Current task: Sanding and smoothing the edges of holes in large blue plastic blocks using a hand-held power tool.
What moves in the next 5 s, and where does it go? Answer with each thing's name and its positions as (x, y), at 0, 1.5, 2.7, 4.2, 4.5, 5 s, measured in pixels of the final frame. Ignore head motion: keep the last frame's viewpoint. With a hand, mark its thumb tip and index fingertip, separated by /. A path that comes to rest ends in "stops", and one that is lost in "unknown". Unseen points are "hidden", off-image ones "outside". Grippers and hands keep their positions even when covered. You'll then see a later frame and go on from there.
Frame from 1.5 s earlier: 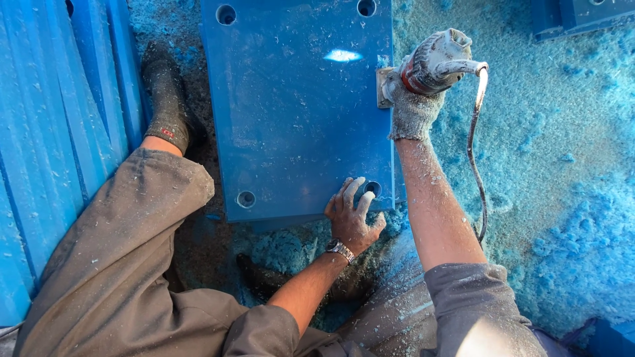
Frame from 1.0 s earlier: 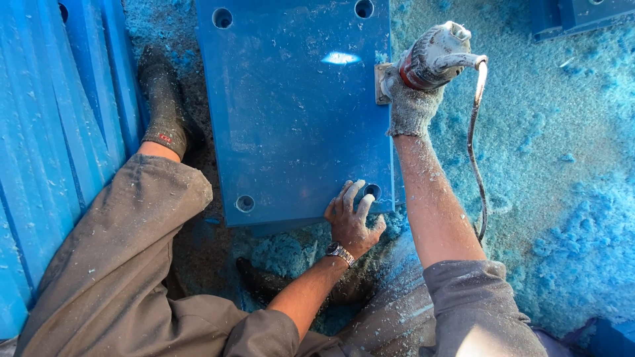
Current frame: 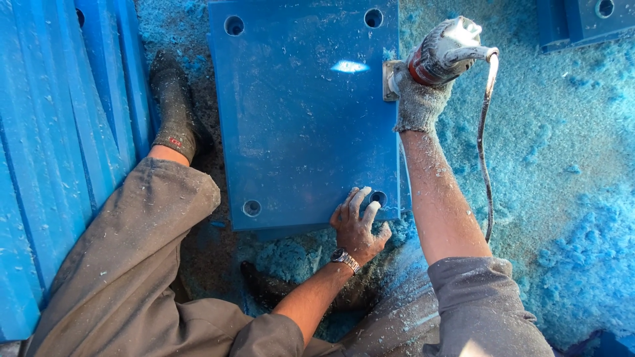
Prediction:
red and grey corded trim router: (437, 58) (425, 134) (429, 136) (434, 115) (435, 110) (436, 101)
blue plastic block with four holes: (307, 114) (316, 169) (311, 162) stops
left hand: (385, 226)/(378, 205) (369, 157)/(362, 126) (367, 123)/(365, 55) stops
right hand: (399, 72)/(428, 58) (400, 142)/(428, 124) (394, 139)/(413, 126) (396, 121)/(421, 107) (396, 117)/(420, 102) (397, 110)/(422, 95)

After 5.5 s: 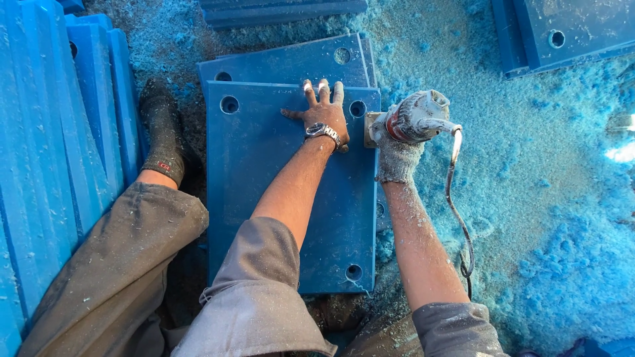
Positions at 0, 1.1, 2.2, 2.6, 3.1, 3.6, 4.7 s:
red and grey corded trim router: (413, 119) (416, 101) (418, 85) (419, 79) (419, 71) (420, 63) (422, 130)
right hand: (376, 127)/(398, 112) (381, 110)/(408, 97) (381, 97)/(407, 83) (383, 90)/(409, 76) (383, 87)/(412, 71) (383, 78)/(414, 64) (389, 133)/(413, 115)

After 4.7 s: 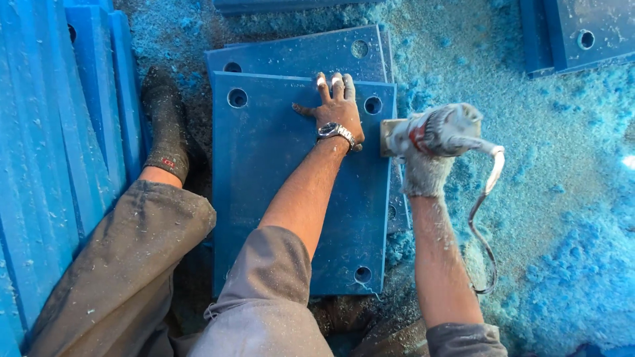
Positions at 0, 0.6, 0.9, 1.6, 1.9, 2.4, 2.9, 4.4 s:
red and grey corded trim router: (437, 133) (438, 101) (440, 73) (525, 177) (562, 289) outside outside outside
blue plastic block with four holes: (302, 183) (302, 186) (305, 185) (307, 190) (317, 203) (317, 203) (317, 203) (296, 199)
left hand: (360, 147)/(348, 73) (357, 147)/(349, 75) (358, 148)/(350, 76) (363, 155)/(357, 95) (465, 211)/(457, 188) (556, 351)/(564, 313) outside/(528, 320) (246, 226)/(212, 227)
right hand: (402, 135)/(428, 116) (401, 103)/(429, 89) (401, 82)/(436, 67) (510, 170)/(510, 161) (596, 295)/(548, 252) outside/(512, 330) outside/(495, 339) (369, 305)/(379, 283)

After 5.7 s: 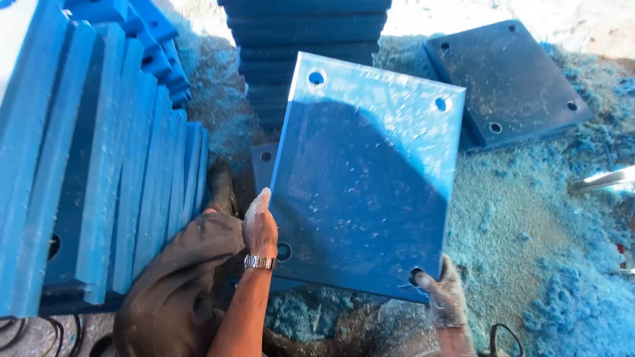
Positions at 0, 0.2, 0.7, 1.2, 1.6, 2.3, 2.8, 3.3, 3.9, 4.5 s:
blue plastic block with four holes: (364, 178) (389, 116) outside outside outside outside hidden hidden hidden hidden
blue plastic block with four holes: (508, 77) (508, 77) (508, 77) (508, 77) (508, 77) (508, 77) (508, 77) (508, 77) (574, 58) (538, 161)
left hand: (261, 191)/(272, 203) (252, 156)/(268, 158) outside outside outside outside outside (370, 247)/(371, 200) (378, 267)/(380, 212) (417, 261)/(412, 242)
right hand: (415, 275)/(429, 253) (462, 238)/(467, 209) (519, 4)/outside outside outside outside (423, 167)/(434, 148) (458, 182)/(477, 161) (480, 164)/(489, 148) (457, 236)/(461, 221)

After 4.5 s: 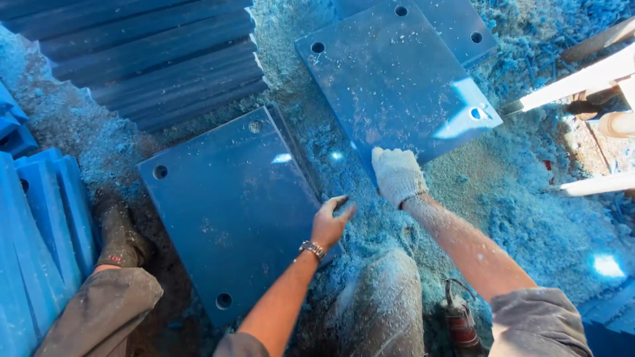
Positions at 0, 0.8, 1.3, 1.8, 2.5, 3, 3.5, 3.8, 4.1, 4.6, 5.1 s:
blue plastic block with four holes: (399, 87) (293, 322) (236, 333) (223, 290) outside outside (185, 316) (175, 324) (175, 318) (198, 285) (207, 256)
left hand: (352, 215)/(344, 196) (301, 218)/(302, 227) (218, 223)/(203, 237) (171, 236)/(146, 232) (202, 263)/(180, 264) (197, 262)/(181, 266) (170, 257)/(149, 256) (189, 258)/(155, 252) (297, 285)/(284, 254) (308, 293)/(301, 264) (310, 294)/(300, 263)
right hand: (381, 180)/(382, 164) (422, 169)/(441, 186) (360, 245)/(373, 263) (285, 335)/(283, 334) (344, 211)/(366, 196) (350, 234)/(362, 222) (327, 269)/(339, 259) (337, 251)/(339, 246) (342, 212)/(346, 191) (389, 265)/(372, 261) (341, 189)/(336, 170)

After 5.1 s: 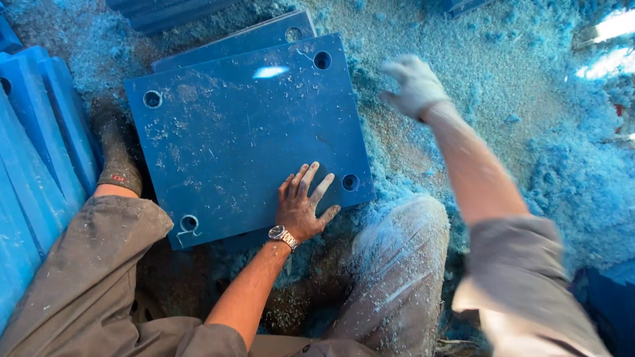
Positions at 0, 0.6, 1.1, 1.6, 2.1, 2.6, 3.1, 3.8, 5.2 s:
red and grey corded trim router: (481, 282) (481, 282) (481, 282) (481, 282) (481, 282) (481, 282) (481, 282) (483, 291) (462, 229)
blue plastic block with four holes: (250, 139) (246, 136) (251, 132) (252, 135) (255, 131) (247, 130) (253, 133) (252, 142) (259, 153)
left hand: (338, 208)/(332, 176) (378, 198)/(376, 164) (383, 192)/(378, 161) (381, 190)/(378, 165) (380, 189)/(376, 167) (379, 185)/(376, 164) (381, 187)/(378, 167) (375, 197)/(377, 172) (340, 180)/(333, 171)
right hand: (384, 100)/(381, 77) (432, 194)/(407, 177) (380, 181)/(369, 153) (562, 240)/(546, 231) (386, 131)/(378, 104) (493, 143)/(508, 125) (458, 163)/(461, 144) (493, 283)/(496, 282) (475, 231)/(468, 197)

